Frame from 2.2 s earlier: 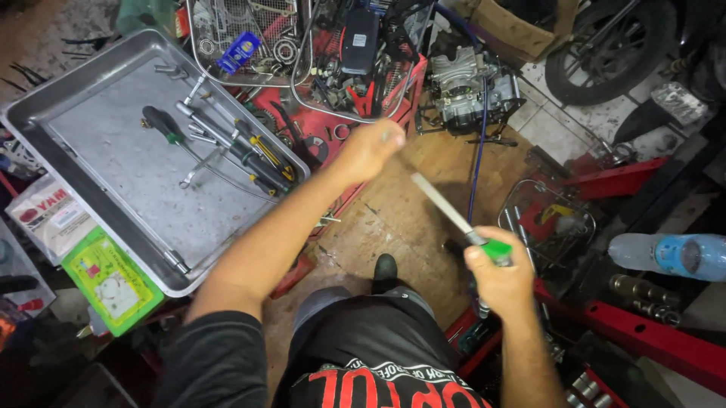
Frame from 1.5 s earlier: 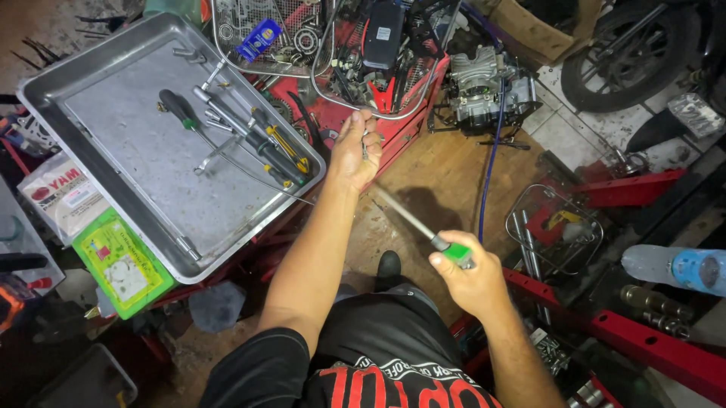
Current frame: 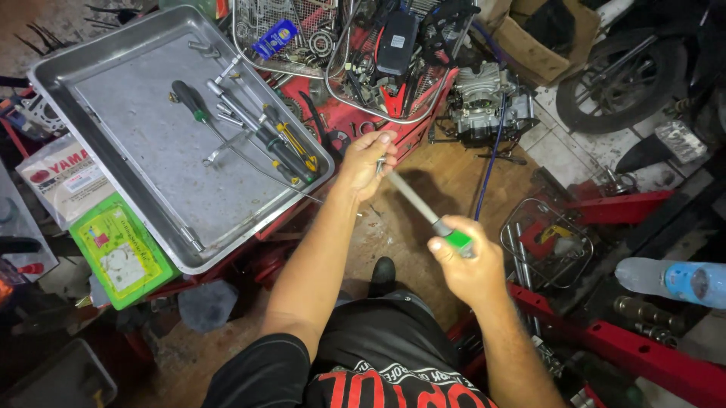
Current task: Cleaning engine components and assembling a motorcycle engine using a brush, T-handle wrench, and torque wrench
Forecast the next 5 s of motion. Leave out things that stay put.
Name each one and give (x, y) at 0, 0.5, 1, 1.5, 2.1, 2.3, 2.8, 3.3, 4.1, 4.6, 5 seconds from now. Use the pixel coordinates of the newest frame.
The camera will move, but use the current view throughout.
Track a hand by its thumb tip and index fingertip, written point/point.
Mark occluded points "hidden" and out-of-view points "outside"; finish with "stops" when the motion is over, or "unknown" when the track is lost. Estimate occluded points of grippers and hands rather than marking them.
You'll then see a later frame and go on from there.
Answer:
green-handled air blow gun: (442, 229) (429, 238) (463, 221) (436, 232) (425, 219) (407, 229) (378, 239) (360, 237) (357, 140) hidden hidden
handful of long silver bolts: (380, 165) (352, 163) hidden hidden hidden (307, 193) (298, 197) (270, 203) (226, 261) (155, 369) outside
left hand: (391, 136)/(395, 134) (349, 131)/(354, 125) (375, 168)/(371, 168) (361, 184)/(358, 189) (327, 173)/(332, 175) (300, 169)/(311, 174) (287, 173)/(297, 174) (248, 177)/(262, 179) (189, 257)/(207, 233) (112, 370)/(140, 342) outside
right hand: (430, 244)/(444, 224) (417, 257)/(430, 236) (454, 241)/(461, 220) (437, 245)/(440, 218) (424, 240)/(425, 216) (405, 251)/(406, 226) (379, 253)/(381, 227) (366, 252)/(361, 229) (356, 164)/(357, 138) (232, 323)/(229, 311) outside

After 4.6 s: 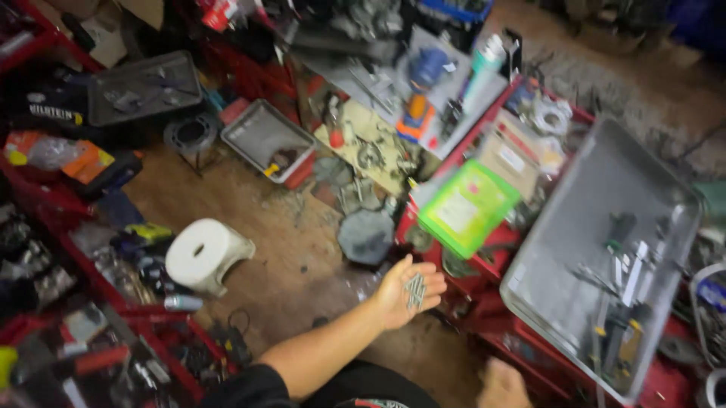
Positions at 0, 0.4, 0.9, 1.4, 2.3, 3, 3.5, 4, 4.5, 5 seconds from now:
handful of long silver bolts: (415, 290) (289, 225) (227, 152) (228, 86) (253, 36) (269, 32) (265, 26) (261, 25) (260, 18) (253, 15)
left hand: (410, 256)/(435, 269) (280, 203)/(303, 205) (218, 136)/(231, 135) (228, 71)/(238, 74) (252, 15)/(272, 30) (266, 12)/(291, 22) (261, 5)/(287, 19) (256, 5)/(282, 17) outside/(283, 8) outside/(277, 7)
right hand: (468, 348)/(473, 338) (288, 236)/(287, 223) (246, 87)/(242, 97) outside (341, 23)/(345, 22) (263, 13)/(273, 17) outside outside outside outside/(247, 1)

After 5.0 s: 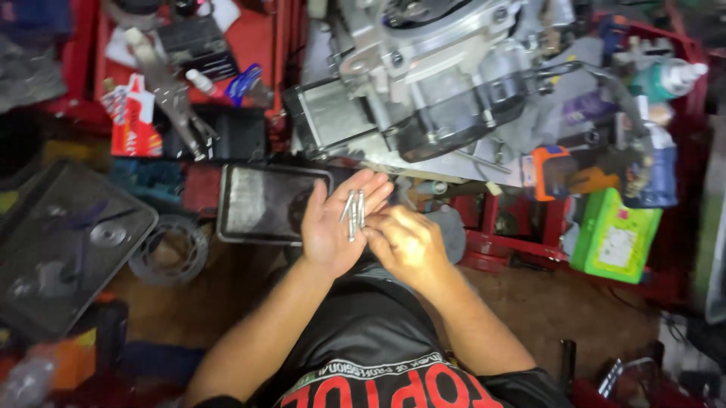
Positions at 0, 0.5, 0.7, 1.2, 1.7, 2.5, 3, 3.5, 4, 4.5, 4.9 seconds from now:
handful of long silver bolts: (354, 212) (351, 209) (351, 208) (356, 204) (357, 204) (343, 201) (360, 205) hidden hidden hidden hidden
long silver bolt: hidden (434, 153) (438, 152) (490, 124) stops
long silver bolt: hidden hidden hidden hidden hidden hidden hidden (390, 166) (370, 143) (361, 145) (360, 147)
left hand: (316, 180)/(372, 170) (314, 175)/(368, 166) (313, 175)/(367, 166) (319, 174)/(372, 162) (320, 176)/(375, 165) (309, 168)/(363, 164) (328, 168)/(379, 172) (373, 174)/(375, 168) (380, 145)/(378, 146) (375, 141)/(371, 151) (373, 141)/(365, 156)
right hand: (365, 229)/(366, 222) (441, 172)/(438, 165) (450, 169)/(447, 160) (381, 203)/(390, 197) (362, 217)/(371, 192) (392, 159)/(402, 160) (369, 199)/(373, 180) (411, 173)/(421, 174) (402, 160)/(401, 160) (390, 164)/(396, 161) (391, 170)/(393, 169)

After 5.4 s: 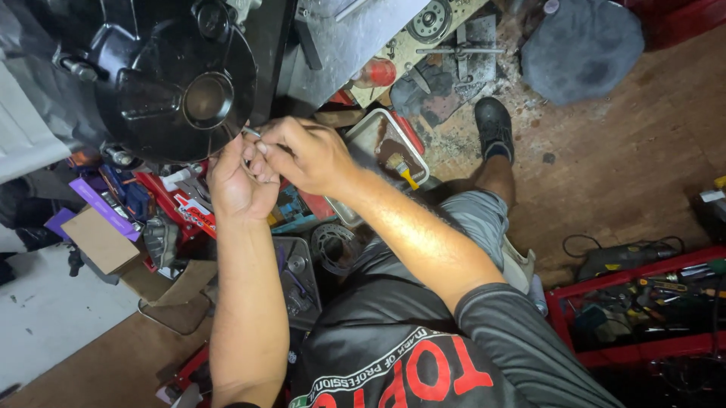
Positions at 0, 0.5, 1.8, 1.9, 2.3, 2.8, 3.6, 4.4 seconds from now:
long silver bolt: (252, 133) (247, 129) (268, 84) (270, 82) (272, 84) hidden hidden hidden
long silver bolt: hidden hidden hidden (289, 153) (308, 135) (272, 35) (267, 26) (255, 36)
left hand: (234, 131)/(246, 151) (229, 133)/(247, 146) (240, 128)/(277, 108) (242, 128)/(275, 105) (242, 138)/(277, 97) (254, 151)/(272, 118) (317, 122)/(320, 106) (358, 72)/(352, 56)
right hand: (265, 147)/(269, 138) (252, 133)/(267, 130) (265, 82)/(266, 75) (274, 90)/(274, 71) (313, 147)/(320, 134) (276, 47)/(252, 22) (274, 24)/(269, 0) (263, 22)/(260, 18)

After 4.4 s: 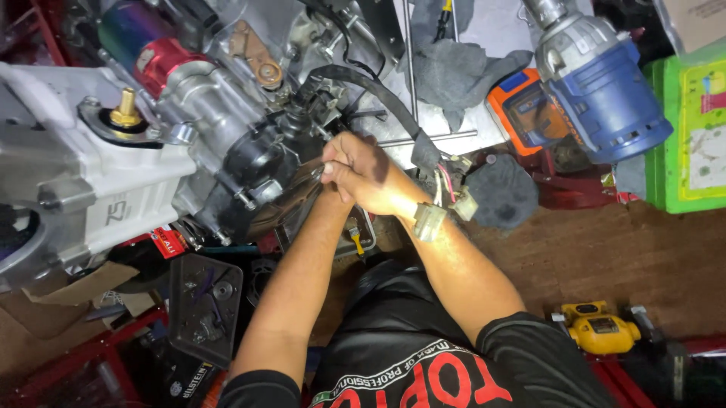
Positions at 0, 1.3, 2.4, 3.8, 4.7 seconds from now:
steel T-handle wrench: (410, 68) hidden (382, 285) (392, 263) (391, 261)
left hand: (365, 191)/(364, 179) (378, 181)/(378, 175) (329, 298)/(350, 296) (404, 353)/(393, 339) (387, 322)/(382, 315)
right hand: (329, 168)/(325, 161) (342, 148)/(364, 141) outside/(387, 403) (498, 366)/(505, 340) outside

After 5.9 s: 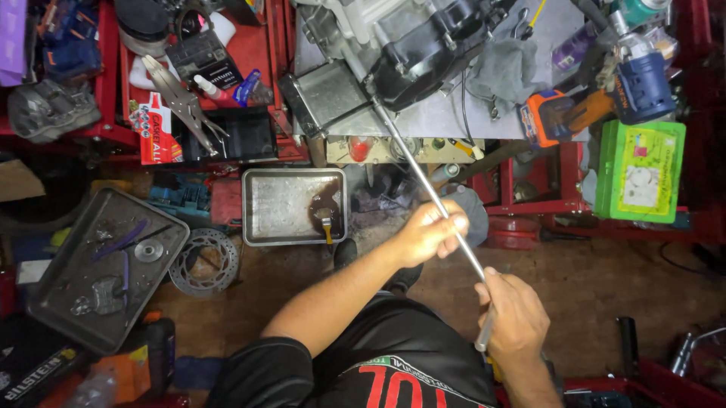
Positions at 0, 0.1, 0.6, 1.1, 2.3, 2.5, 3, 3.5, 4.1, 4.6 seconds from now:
steel T-handle wrench: (437, 201) (436, 197) (420, 187) (410, 188) (454, 199) (440, 192) (422, 203) (430, 192) (430, 189) (426, 186)
left hand: (466, 222)/(463, 232) (474, 237)/(471, 248) (484, 257)/(470, 257) (460, 243)/(450, 242) (442, 228)/(433, 228) (431, 223)/(422, 223) (437, 220)/(426, 228) (445, 205)/(437, 218) (473, 232)/(459, 238) (457, 216)/(450, 220)
right hand: (487, 289)/(489, 273) (481, 288)/(475, 280) (481, 302)/(492, 304) (469, 314)/(467, 305) (481, 295)/(488, 258) (471, 275)/(466, 251) (455, 272)/(454, 247) (456, 254)/(458, 235) (472, 292)/(486, 267) (462, 309)/(463, 296)

